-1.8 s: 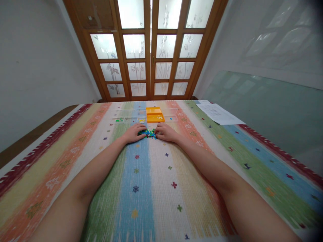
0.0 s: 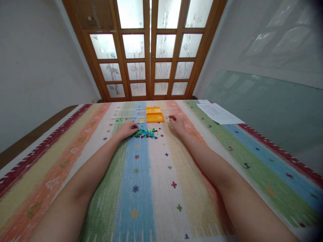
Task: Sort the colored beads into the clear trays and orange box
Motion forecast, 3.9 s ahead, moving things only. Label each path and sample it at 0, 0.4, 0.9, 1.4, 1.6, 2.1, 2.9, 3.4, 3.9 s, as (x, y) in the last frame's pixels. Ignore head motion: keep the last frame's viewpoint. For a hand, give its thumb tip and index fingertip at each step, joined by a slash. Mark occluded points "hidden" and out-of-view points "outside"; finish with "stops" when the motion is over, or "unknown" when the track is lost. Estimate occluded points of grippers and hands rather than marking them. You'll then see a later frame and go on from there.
green bead: (137, 126) (137, 126) (127, 120) (123, 119) hidden hidden hidden hidden hidden
dark bead: hidden hidden hidden hidden hidden hidden (131, 129) (132, 128) (129, 121)
left hand: (138, 130)/(138, 130) (138, 129)/(137, 130) (130, 120)/(129, 120) (125, 116)/(125, 118) (125, 116)/(125, 117) (130, 120)/(129, 120) (130, 132)/(131, 131) (132, 131)/(131, 131) (130, 124)/(129, 123)

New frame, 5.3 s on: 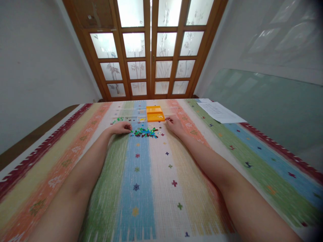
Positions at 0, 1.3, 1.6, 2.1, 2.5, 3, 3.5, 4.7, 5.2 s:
left hand: (132, 133)/(131, 131) (119, 119)/(119, 116) (124, 120)/(125, 118) (148, 130)/(152, 127) (150, 133)/(155, 130) (137, 121)/(139, 118) (127, 119)/(126, 115) (132, 123)/(134, 118) (133, 125)/(136, 124)
right hand: (168, 120)/(165, 120) (157, 131)/(155, 131) (157, 130)/(156, 131) (156, 128)/(156, 129) (155, 127)/(155, 129) (163, 122)/(162, 123) (162, 131)/(161, 132) (163, 120)/(163, 120) (165, 120)/(164, 115)

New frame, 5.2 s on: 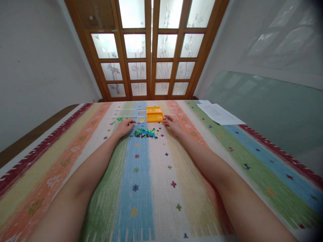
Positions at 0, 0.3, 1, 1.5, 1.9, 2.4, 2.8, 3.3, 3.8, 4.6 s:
dark bead: hidden hidden (132, 134) (129, 122) (127, 120) hidden hidden hidden hidden hidden
blue bead: hidden hidden hidden hidden hidden hidden hidden (155, 133) (158, 129) (171, 118)
left hand: (133, 125)/(135, 124) (131, 132)/(131, 133) (128, 137)/(130, 137) (130, 125)/(130, 124) (129, 120)/(128, 119) (130, 121)/(130, 120) (133, 123)/(134, 123) (133, 125)/(135, 124) (135, 126)/(137, 126) (136, 128)/(138, 128)
right hand: (165, 120)/(163, 116) (165, 120)/(163, 118) (164, 122)/(162, 120) (164, 122)/(162, 121) (163, 123)/(161, 124) (157, 139)/(157, 137) (156, 136)/(155, 136) (156, 135)/(155, 135) (159, 129)/(158, 130) (172, 119)/(170, 115)

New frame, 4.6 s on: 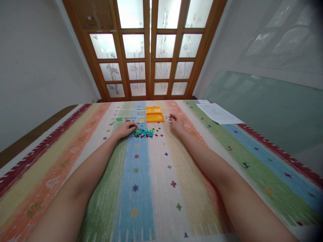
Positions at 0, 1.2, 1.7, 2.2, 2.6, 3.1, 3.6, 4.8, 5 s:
green bead: hidden hidden (135, 130) (135, 129) (132, 123) (119, 118) (117, 118) hidden hidden
left hand: (135, 128)/(137, 129) (134, 131)/(137, 131) (135, 132)/(137, 132) (136, 131)/(137, 131) (132, 125)/(132, 124) (120, 117)/(120, 118) (117, 116)/(117, 117) (133, 135)/(134, 134) (134, 135)/(134, 132)

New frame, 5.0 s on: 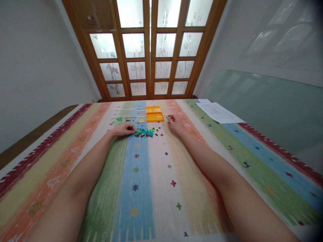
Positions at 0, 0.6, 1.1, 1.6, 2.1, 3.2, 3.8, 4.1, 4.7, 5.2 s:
dark bead: (134, 130) (128, 121) hidden hidden hidden hidden hidden hidden hidden hidden
left hand: (134, 134)/(134, 132) (129, 123)/(128, 122) (129, 121)/(128, 120) (128, 120)/(129, 117) (129, 120)/(129, 117) (131, 121)/(131, 119) (135, 127)/(137, 125) (139, 128)/(141, 127) (142, 129)/(144, 127) (142, 129)/(144, 127)
right hand: (169, 118)/(168, 116) (169, 119)/(167, 118) (169, 120)/(166, 118) (154, 129)/(150, 126) (150, 133)/(147, 128) (151, 131)/(147, 128) (160, 121)/(158, 117) (158, 122)/(156, 119) (150, 128)/(145, 126) (146, 128)/(143, 128)

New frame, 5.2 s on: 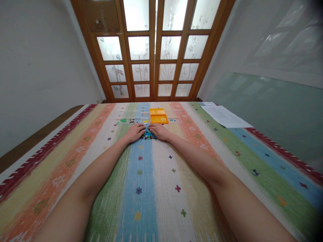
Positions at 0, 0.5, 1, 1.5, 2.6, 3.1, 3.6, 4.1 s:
blue bead: hidden (150, 129) (159, 118) (175, 114) (175, 119) hidden hidden hidden
green bead: hidden hidden hidden hidden (142, 129) (142, 129) (136, 123) (123, 119)
left hand: (146, 131)/(148, 129) (145, 131)/(147, 129) (144, 131)/(147, 129) (141, 131)/(146, 131) (142, 131)/(143, 131) (142, 131)/(143, 131) (137, 124)/(136, 123) (124, 119)/(123, 118)
right hand: (150, 130)/(147, 130) (149, 130)/(147, 130) (161, 119)/(157, 118) (177, 112)/(173, 113) (178, 116)/(175, 118) (167, 119)/(165, 122) (158, 130)/(155, 131) (157, 132)/(154, 133)

